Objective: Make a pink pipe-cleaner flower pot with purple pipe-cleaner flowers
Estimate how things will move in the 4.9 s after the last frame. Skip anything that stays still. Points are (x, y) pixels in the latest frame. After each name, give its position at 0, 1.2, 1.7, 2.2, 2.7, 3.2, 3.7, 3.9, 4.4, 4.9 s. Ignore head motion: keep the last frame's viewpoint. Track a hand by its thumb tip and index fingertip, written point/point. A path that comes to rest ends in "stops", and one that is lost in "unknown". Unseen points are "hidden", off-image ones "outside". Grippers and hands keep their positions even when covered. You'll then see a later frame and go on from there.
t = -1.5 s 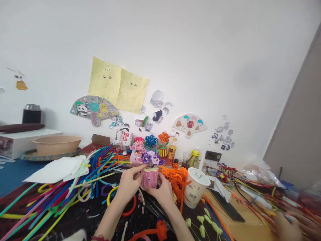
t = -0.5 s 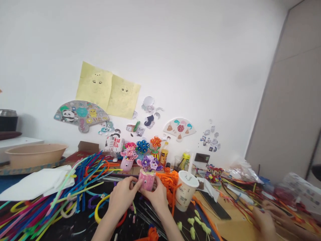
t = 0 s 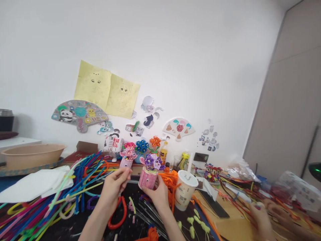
pink pipe-cleaner pot with purple flowers: (148, 175) hidden (150, 173) (155, 170) (156, 171) (153, 173) (152, 175) (151, 175) (151, 175) (146, 179)

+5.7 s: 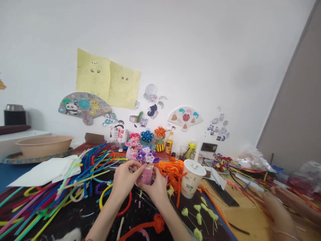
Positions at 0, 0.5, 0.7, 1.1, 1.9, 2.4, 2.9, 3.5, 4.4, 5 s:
left hand: (144, 167)/(142, 170) (143, 168)/(142, 169) (143, 169)/(142, 172) (143, 169)/(142, 173) (143, 169)/(144, 169) (141, 169)/(142, 167) (141, 178)/(141, 162) (144, 166)/(144, 166) (141, 167)/(142, 169) (142, 168)/(143, 169)
right hand: (139, 184)/(147, 169) (140, 184)/(147, 168) (141, 184)/(147, 168) (141, 182)/(147, 169) (142, 181)/(149, 166) (142, 181)/(149, 169) (147, 179)/(152, 163) (141, 181)/(147, 165) stops

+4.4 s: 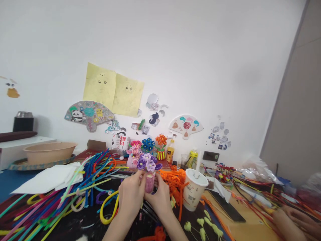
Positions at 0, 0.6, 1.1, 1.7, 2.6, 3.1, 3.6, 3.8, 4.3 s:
pink pipe-cleaner pot with purple flowers: (149, 177) (150, 177) (149, 177) (150, 177) (154, 172) (151, 173) (145, 163) (145, 161) (149, 164)
left hand: (143, 176)/(144, 178) (144, 176)/(146, 177) (144, 176)/(145, 178) (144, 177)/(145, 179) (142, 184)/(144, 178) unknown
right hand: (143, 192)/(149, 176) (142, 191)/(149, 175) (142, 192)/(149, 174) (144, 191)/(150, 176) (148, 185)/(156, 171) (147, 188)/(154, 172) (156, 176)/(159, 166) (160, 174)/(159, 168) (164, 173)/(161, 170)

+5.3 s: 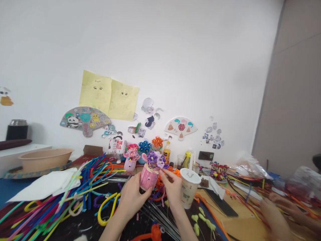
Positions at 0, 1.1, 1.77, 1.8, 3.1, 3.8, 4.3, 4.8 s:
pink pipe-cleaner pot with purple flowers: (150, 175) (151, 177) (151, 176) (151, 176) (150, 173) (152, 171) stops
left hand: (149, 186)/(146, 175) (151, 188)/(147, 180) (149, 189)/(146, 179) (149, 189)/(146, 179) (144, 188)/(144, 178) (140, 192)/(141, 174) (137, 189)/(142, 176) (133, 185)/(141, 176)
right hand: (161, 172)/(160, 170) (159, 173)/(158, 174) (158, 173)/(157, 176) (158, 173)/(157, 176) (145, 186)/(149, 172) (148, 184)/(154, 171) (152, 180)/(156, 169) (150, 184)/(157, 168)

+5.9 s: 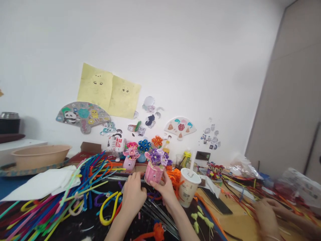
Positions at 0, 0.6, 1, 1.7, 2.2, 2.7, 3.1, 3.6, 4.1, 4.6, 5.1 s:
pink pipe-cleaner pot with purple flowers: (154, 170) (154, 172) (158, 170) (155, 172) (152, 175) (146, 187) stops
small pink pipe-cleaner piece: hidden hidden hidden (147, 182) (146, 170) (144, 168) (145, 171) (151, 176) (155, 179) (155, 180) (153, 182)
left hand: (140, 188)/(144, 177) (150, 186)/(146, 173) (140, 198)/(141, 196) (151, 185)/(148, 188) (147, 175)/(145, 171) (144, 171)/(145, 174) (145, 172)/(146, 174) (154, 177)/(151, 181) (157, 182)/(155, 186) (146, 175)/(145, 181) (140, 187)/(142, 187)
right hand: (152, 183)/(158, 167) (150, 185)/(154, 171) (153, 181)/(159, 171) (149, 185)/(156, 173) (147, 188)/(153, 174) (140, 203)/(145, 182) (139, 206)/(144, 182) (161, 179)/(160, 182) (157, 178)/(155, 180) (156, 179)/(155, 181) (154, 181)/(154, 184)

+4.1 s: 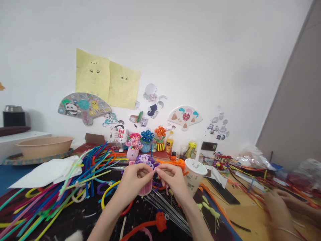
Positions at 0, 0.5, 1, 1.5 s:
left hand: (157, 174)/(155, 177) (145, 166)/(144, 172) (140, 177)/(143, 178) (140, 178)/(140, 181)

